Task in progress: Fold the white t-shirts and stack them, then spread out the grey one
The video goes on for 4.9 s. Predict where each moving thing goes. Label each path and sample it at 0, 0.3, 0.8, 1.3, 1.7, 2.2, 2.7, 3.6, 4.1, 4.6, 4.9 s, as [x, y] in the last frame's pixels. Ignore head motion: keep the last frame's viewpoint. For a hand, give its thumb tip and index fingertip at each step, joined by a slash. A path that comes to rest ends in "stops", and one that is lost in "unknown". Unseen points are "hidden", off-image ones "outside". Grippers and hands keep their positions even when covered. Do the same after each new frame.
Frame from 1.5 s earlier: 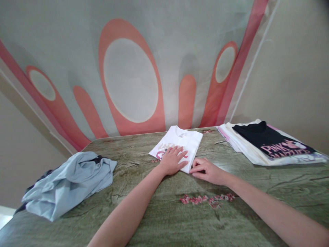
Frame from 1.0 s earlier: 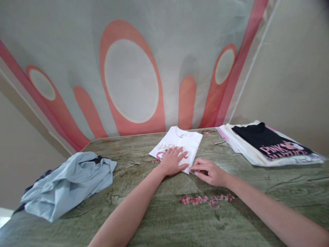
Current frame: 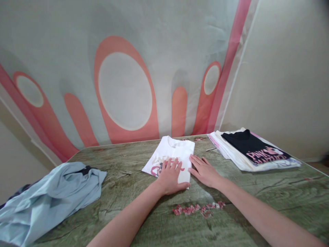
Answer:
white t-shirt with cartoon print: [172, 158] [173, 162] [173, 175] [176, 183] [176, 183] [176, 173] [179, 169] [180, 171] [175, 174] [170, 171] [171, 171]
right hand: [190, 171]/[189, 159] [191, 171]/[188, 159] [197, 162]/[198, 151] [190, 173]/[189, 160] unknown

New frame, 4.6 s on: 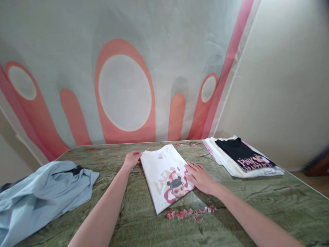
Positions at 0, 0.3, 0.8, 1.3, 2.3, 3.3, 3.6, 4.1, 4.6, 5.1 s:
white t-shirt with cartoon print: [166, 174] [166, 174] [168, 173] [166, 173] [175, 178] [187, 182] [187, 179] [186, 179] [186, 179] [184, 177]
left hand: [144, 153]/[142, 154] [147, 157]/[144, 154] [144, 154]/[143, 154] [159, 161]/[161, 156] [155, 171]/[151, 162] [170, 194]/[173, 190] [166, 184]/[170, 173] [167, 196]/[172, 193] [167, 196]/[166, 198] [180, 195]/[181, 179]
right hand: [187, 176]/[185, 167] [185, 177]/[183, 167] [185, 177]/[182, 165] [182, 182]/[179, 168] [183, 183]/[181, 179] [192, 174]/[196, 169] [190, 172]/[194, 163] [190, 171]/[193, 161] [191, 170]/[193, 161] [196, 165]/[200, 160]

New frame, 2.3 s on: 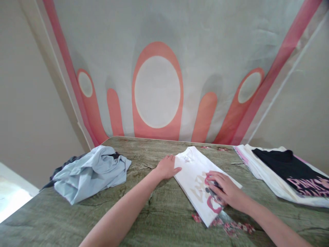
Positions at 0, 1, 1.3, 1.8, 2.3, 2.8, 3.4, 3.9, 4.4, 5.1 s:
white t-shirt with cartoon print: [202, 180] [215, 187] [214, 183] [214, 183] [214, 183] [211, 180] [199, 190] [196, 181] [197, 178] [202, 182]
left hand: [180, 168]/[176, 158] [200, 194]/[201, 190] [193, 183]/[197, 173] [195, 195]/[200, 193] [195, 195]/[193, 197] [211, 198]/[211, 182] [176, 171]/[183, 164] [196, 198]/[198, 177] [174, 158]/[167, 151] [183, 159]/[185, 156]
right hand: [212, 187]/[208, 182] [222, 180]/[226, 175] [219, 177]/[222, 168] [219, 176]/[222, 166] [219, 174]/[222, 166] [227, 171]/[231, 167] [224, 203]/[234, 216] [210, 189]/[205, 173] [223, 180]/[224, 171] [228, 175]/[227, 178]

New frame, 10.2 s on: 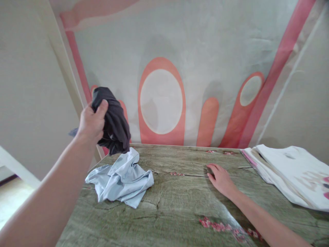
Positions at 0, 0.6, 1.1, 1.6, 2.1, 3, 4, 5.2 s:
dark grey t-shirt: [112, 123] [198, 171] [197, 171] [216, 179] [211, 187] [205, 183] [209, 166] [192, 191]
light blue shirt: [121, 180] [122, 176] [108, 178] stops
left hand: [107, 102]/[107, 101] [151, 179]/[148, 167] [137, 183]/[135, 173] [201, 166]/[192, 152] [192, 161]/[188, 159] [192, 165]/[191, 165] [177, 185]/[183, 168] unknown
right hand: [210, 173]/[207, 167] [213, 167]/[212, 158] [209, 169]/[207, 165] unknown

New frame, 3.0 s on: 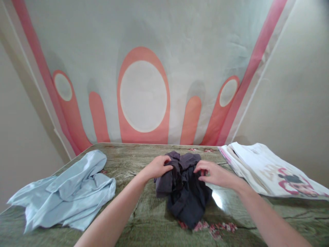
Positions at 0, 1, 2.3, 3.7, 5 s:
dark grey t-shirt: [184, 185] [189, 167] [170, 198] [204, 192] [204, 163]
left hand: [172, 167]/[172, 167] [156, 189]/[163, 169] unknown
right hand: [200, 180]/[194, 175] [224, 147]/[223, 144] [193, 177]/[187, 155] [245, 145]/[241, 141] [242, 97]/[245, 96]

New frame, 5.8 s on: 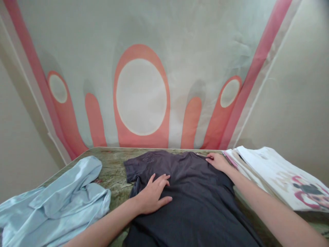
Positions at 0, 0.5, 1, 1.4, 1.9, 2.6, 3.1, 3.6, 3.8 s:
dark grey t-shirt: [188, 199] [183, 195] [182, 188] [182, 187] [183, 192] [185, 193] [186, 189] [181, 189] [181, 188]
left hand: [171, 200]/[171, 189] [156, 152]/[156, 153] [153, 145]/[153, 146] [160, 148]/[160, 145] [206, 179]/[204, 168] [204, 178]/[203, 172] [171, 152]/[170, 153] [149, 149]/[148, 150] [148, 146]/[147, 147]
right hand: [208, 159]/[208, 157] [204, 154]/[204, 157] [208, 149]/[207, 150] [206, 145]/[204, 142] [219, 166]/[221, 167] [216, 151]/[215, 153] [194, 150]/[194, 152] [196, 145]/[196, 146] [196, 142]/[195, 144]

